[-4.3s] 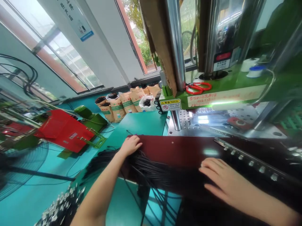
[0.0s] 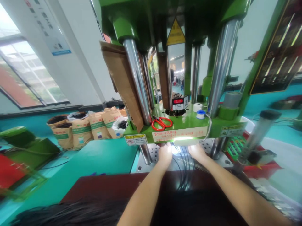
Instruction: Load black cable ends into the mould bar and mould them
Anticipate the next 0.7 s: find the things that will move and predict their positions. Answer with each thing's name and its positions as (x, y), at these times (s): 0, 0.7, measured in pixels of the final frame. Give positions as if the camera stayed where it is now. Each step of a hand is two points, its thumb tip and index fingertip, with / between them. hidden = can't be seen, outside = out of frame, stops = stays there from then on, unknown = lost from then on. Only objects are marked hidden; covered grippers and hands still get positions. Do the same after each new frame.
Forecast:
left hand: (168, 148)/(169, 146) (174, 146)/(173, 145)
right hand: (187, 146)/(189, 147) (186, 145)/(183, 144)

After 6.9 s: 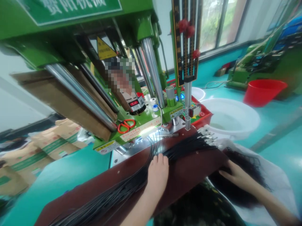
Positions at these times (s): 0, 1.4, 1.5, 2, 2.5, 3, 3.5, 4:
handful of black cables with metal plugs: hidden (183, 156) (183, 155) (181, 160) (189, 158) (201, 144) (200, 142) (198, 138)
left hand: (164, 164)/(165, 160) (164, 160)/(168, 156) (163, 159)/(168, 155) (165, 163)/(171, 158) (177, 171)/(179, 166) (201, 152)/(198, 150) (196, 147)/(195, 145) (191, 140)/(190, 138)
right hand: (220, 170)/(216, 159) (200, 145)/(194, 144) (199, 145)/(195, 145) (193, 152)/(187, 154) (196, 138)/(187, 136) (221, 127)/(212, 122) (226, 121)/(223, 124) (224, 123)/(218, 123)

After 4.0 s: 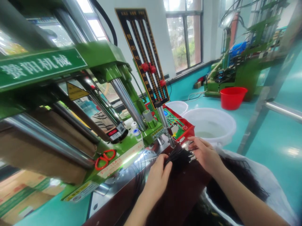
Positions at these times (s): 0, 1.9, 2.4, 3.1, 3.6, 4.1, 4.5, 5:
handful of black cables with metal plugs: (176, 158) (110, 174) (135, 166) (175, 164) (184, 159) (183, 159) (184, 158) (173, 171)
left hand: (169, 162)/(169, 159) (118, 187)/(121, 190) (144, 175)/(148, 178) (177, 180)/(178, 159) (178, 165)/(176, 163) (178, 162)/(176, 161) (180, 163)/(177, 160) (176, 179)/(178, 184)
right hand: (194, 139)/(190, 139) (196, 148)/(198, 151) (173, 175)/(167, 169) (178, 157)/(171, 164) (203, 160)/(198, 156) (190, 172)/(186, 172) (188, 184)/(185, 188) (176, 167)/(168, 160)

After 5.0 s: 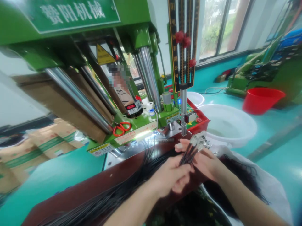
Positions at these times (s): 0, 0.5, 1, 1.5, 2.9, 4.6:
metal mould bar: (165, 141) (165, 141) (165, 141) (162, 139) (180, 146) (179, 151)
handful of black cables with metal plugs: (189, 155) (179, 180) (184, 178) (162, 162) (179, 170) (177, 170)
left hand: (192, 163)/(191, 168) (185, 179)/(189, 180) (184, 164)/(192, 171) (166, 152)/(170, 157) (184, 160)/(184, 165) (181, 158)/(179, 165)
right hand: (192, 153)/(183, 144) (178, 177)/(168, 175) (172, 165)/(162, 158) (166, 142)/(162, 139) (189, 157)/(185, 153) (189, 157)/(185, 152)

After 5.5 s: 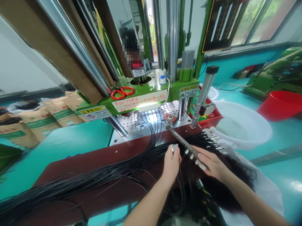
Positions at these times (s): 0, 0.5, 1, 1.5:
metal mould bar: (186, 146) (183, 149) (183, 150) (179, 152)
left hand: (181, 147)/(179, 154) (181, 149)/(179, 155) (175, 148)/(176, 158) (174, 149)/(173, 161)
right hand: (197, 153)/(191, 147) (195, 157)/(187, 149) (194, 156)/(187, 150) (192, 160)/(184, 152)

